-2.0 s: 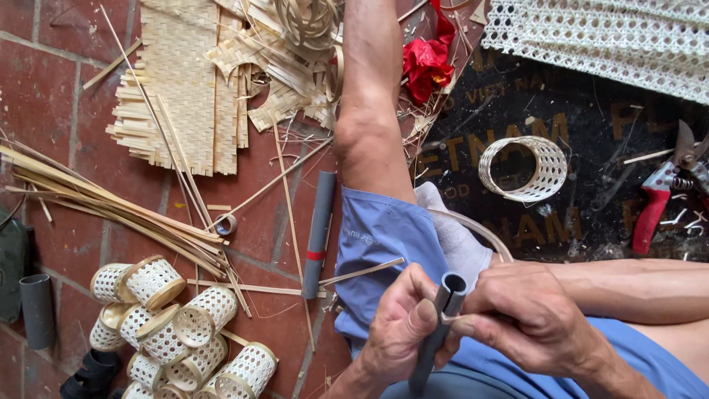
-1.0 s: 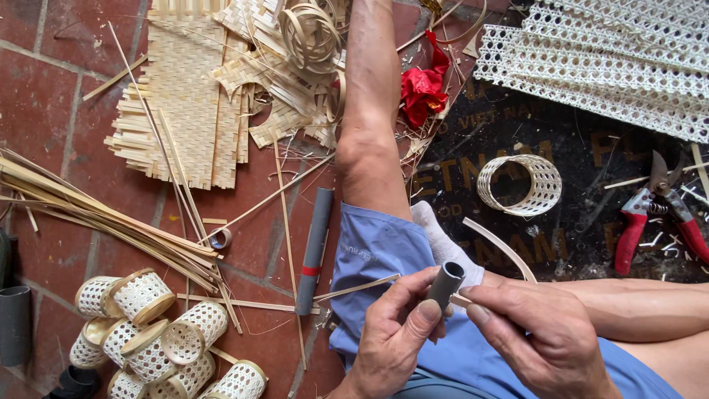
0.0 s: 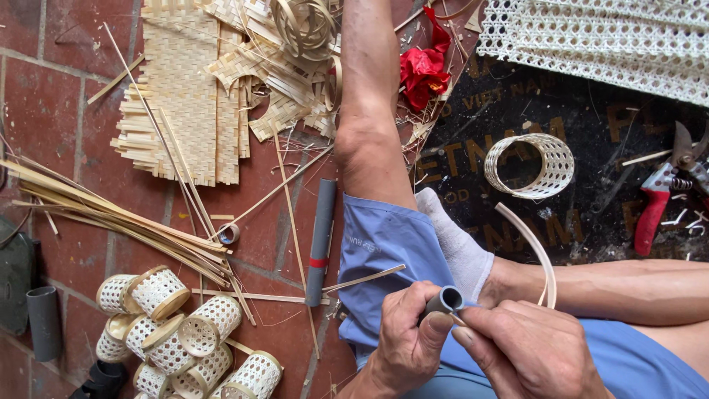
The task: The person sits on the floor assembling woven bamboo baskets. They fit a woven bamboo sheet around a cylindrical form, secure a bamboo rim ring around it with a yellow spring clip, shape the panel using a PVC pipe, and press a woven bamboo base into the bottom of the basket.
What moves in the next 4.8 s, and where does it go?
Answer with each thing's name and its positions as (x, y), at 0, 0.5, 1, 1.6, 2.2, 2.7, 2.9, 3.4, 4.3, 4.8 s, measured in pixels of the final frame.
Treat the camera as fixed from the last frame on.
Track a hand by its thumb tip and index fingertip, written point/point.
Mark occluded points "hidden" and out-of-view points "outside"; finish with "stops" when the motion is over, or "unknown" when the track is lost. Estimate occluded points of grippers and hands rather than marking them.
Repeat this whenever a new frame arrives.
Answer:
short gray PVC pipe: (441, 306) (431, 352) (380, 299) (388, 283) (416, 280) (438, 292) (442, 297) (443, 299) (458, 347) (464, 380)
curved bamboo rim strip: (544, 260) (480, 261) (449, 332) (433, 275) (491, 331) (470, 270) (471, 275) (557, 264) (537, 292) (495, 290)
left hand: (445, 320)/(446, 305) (409, 349)/(431, 376) (376, 289)/(403, 277) (413, 254)/(408, 257) (447, 253)/(444, 255) (466, 284)/(466, 256) (472, 288)/(475, 265) (475, 301)/(470, 272) (493, 377)/(476, 364) outside
right hand: (454, 332)/(463, 316) (438, 369)/(455, 343) (468, 352)/(464, 336) (480, 352)/(474, 351) (462, 235)/(455, 227) (481, 289)/(475, 267) (481, 284)/(478, 270) (472, 295)/(469, 275) (479, 368)/(487, 350) outside/(464, 354)

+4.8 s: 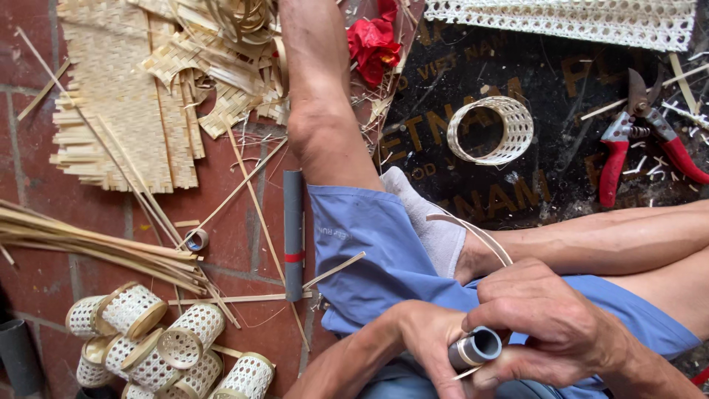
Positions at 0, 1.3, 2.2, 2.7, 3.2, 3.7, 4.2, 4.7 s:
short gray PVC pipe: (472, 350) (254, 258) stops
curved bamboo rim strip: (496, 248) (406, 260) (509, 243) (521, 221) (493, 248) (472, 281) (482, 289) (500, 304)
red-handled knife: hidden outside outside outside outside (526, 298) (520, 308) (535, 327)
left hand: outside/(479, 381) (319, 242)/(338, 224) (493, 256)/(509, 230) (503, 233)/(516, 201) (483, 241)/(491, 215) (467, 276)/(480, 251) (473, 292)/(485, 274) (487, 314)/(493, 296)
right hand: (480, 376)/(470, 323) (507, 230)/(506, 195) outside unknown

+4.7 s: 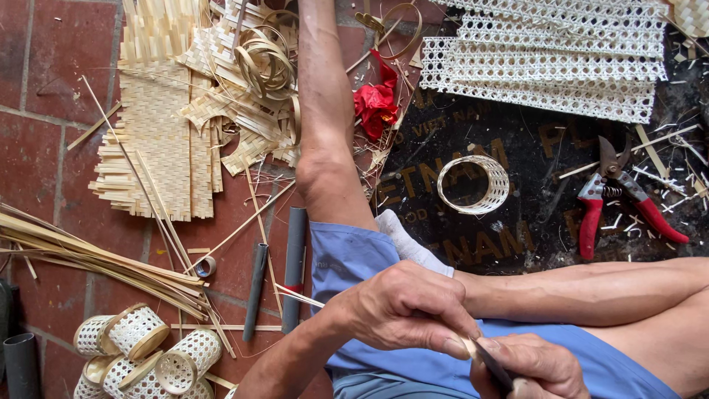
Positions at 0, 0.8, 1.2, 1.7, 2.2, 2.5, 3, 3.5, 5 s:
curved bamboo rim strip: (470, 347) (492, 375) (500, 366) (493, 351) (480, 320) (403, 184) (411, 96) (407, 131) (550, 296)
red-handled knife: (495, 369) (492, 370) (482, 330) (475, 304) (473, 270) (492, 326) (591, 250) outside outside
left hand: (457, 355)/(465, 339) (469, 339)/(471, 323) (473, 313)/(467, 301) (469, 292)/(465, 279) (467, 279)/(461, 255) (356, 149)/(363, 159) (414, 56)/(417, 76) (422, 128)/(428, 141) (408, 226)/(416, 214)
right hand: (507, 389)/(484, 343) (497, 372)/(480, 328) (489, 367)/(479, 310) (487, 338)/(475, 293) (471, 280)/(465, 252) (470, 250)/(470, 211) (682, 87)/outside (483, 212)/(488, 186) (674, 273)/(653, 287)

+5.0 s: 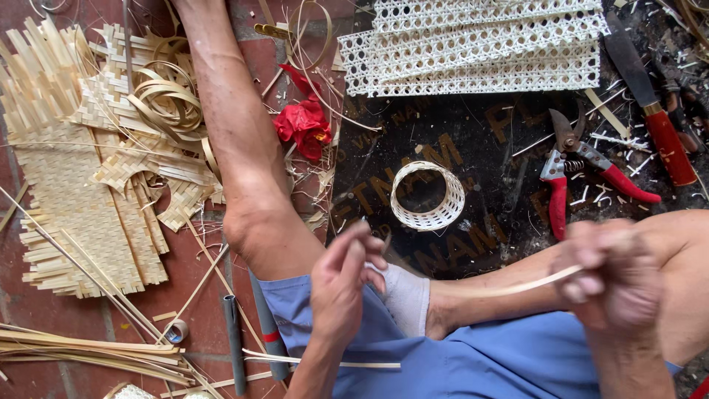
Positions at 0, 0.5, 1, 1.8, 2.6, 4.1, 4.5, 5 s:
curved bamboo rim strip: (515, 288) (557, 276) (499, 280) (479, 314) (444, 263) (434, 249) (426, 238) (428, 241)
open-weave cane cylinder: (428, 196) (428, 196) (428, 196) (428, 196) (428, 196) (424, 223) stops
left hand: (359, 247)/(367, 229) (455, 200)/(448, 197) (395, 278)/(409, 258) outside/(438, 385) (426, 296)/(435, 278) (419, 274)/(418, 268) (421, 274)/(416, 267) (416, 278)/(423, 260)
right hand: (629, 243)/(611, 263) outside/(704, 290) (639, 250)/(610, 249) (539, 293)/(520, 287) (471, 285)/(461, 260) (464, 281)/(451, 259) (443, 261)/(441, 251) (460, 258)/(451, 257)

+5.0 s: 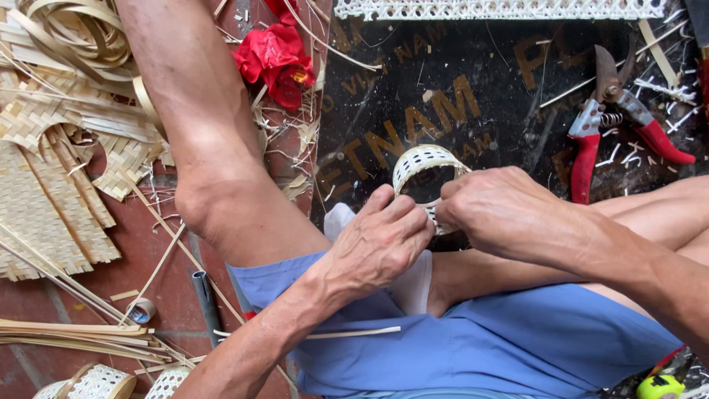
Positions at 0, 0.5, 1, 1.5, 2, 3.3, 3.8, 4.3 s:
curved bamboo rim strip: (432, 204) (431, 200) (433, 206) (433, 186) (431, 212) hidden hidden hidden
open-weave cane cylinder: (431, 186) (433, 187) (433, 187) (436, 187) (435, 194) (437, 191) (451, 205) (465, 180)
left hand: (419, 247)/(427, 226) (415, 273)/(426, 248) (419, 267)/(433, 244) (419, 252)/(437, 234) (418, 257)/(421, 243) (409, 256)/(418, 238) (427, 190)/(420, 162) (423, 189)/(417, 161)
right hand: (469, 223)/(457, 221) (468, 264)/(464, 253) (466, 271)/(464, 260) (479, 264)/(458, 236) (462, 267)/(453, 242) (465, 247)/(450, 225) outside unknown

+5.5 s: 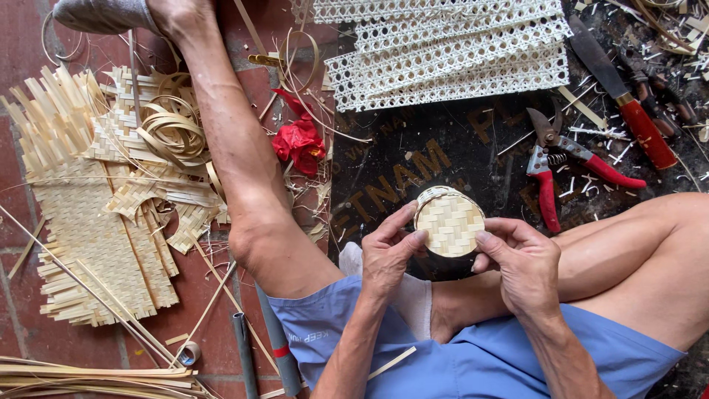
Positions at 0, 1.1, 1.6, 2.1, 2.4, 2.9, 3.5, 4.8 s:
open-weave cane cylinder: (446, 217) (449, 219) (454, 223) (454, 224) (453, 227) (456, 234) (455, 226) (442, 264)
round woven bamboo base: (451, 225) (449, 223) (454, 227) (455, 228) (455, 232) (457, 240) (456, 232) hidden
left hand: (424, 235)/(415, 206) (427, 234)/(417, 208) (435, 235)/(425, 211) (441, 246)/(425, 214) (435, 234)/(420, 208) (452, 214)/(451, 199) (447, 207)/(439, 185) (433, 293)/(425, 285)
right hand: (483, 234)/(482, 222) (471, 227)/(482, 211) (457, 236)/(480, 211) (458, 234)/(480, 211) (475, 217)/(483, 199) (465, 214)/(459, 195) (472, 206)/(465, 185) (473, 296)/(479, 277)

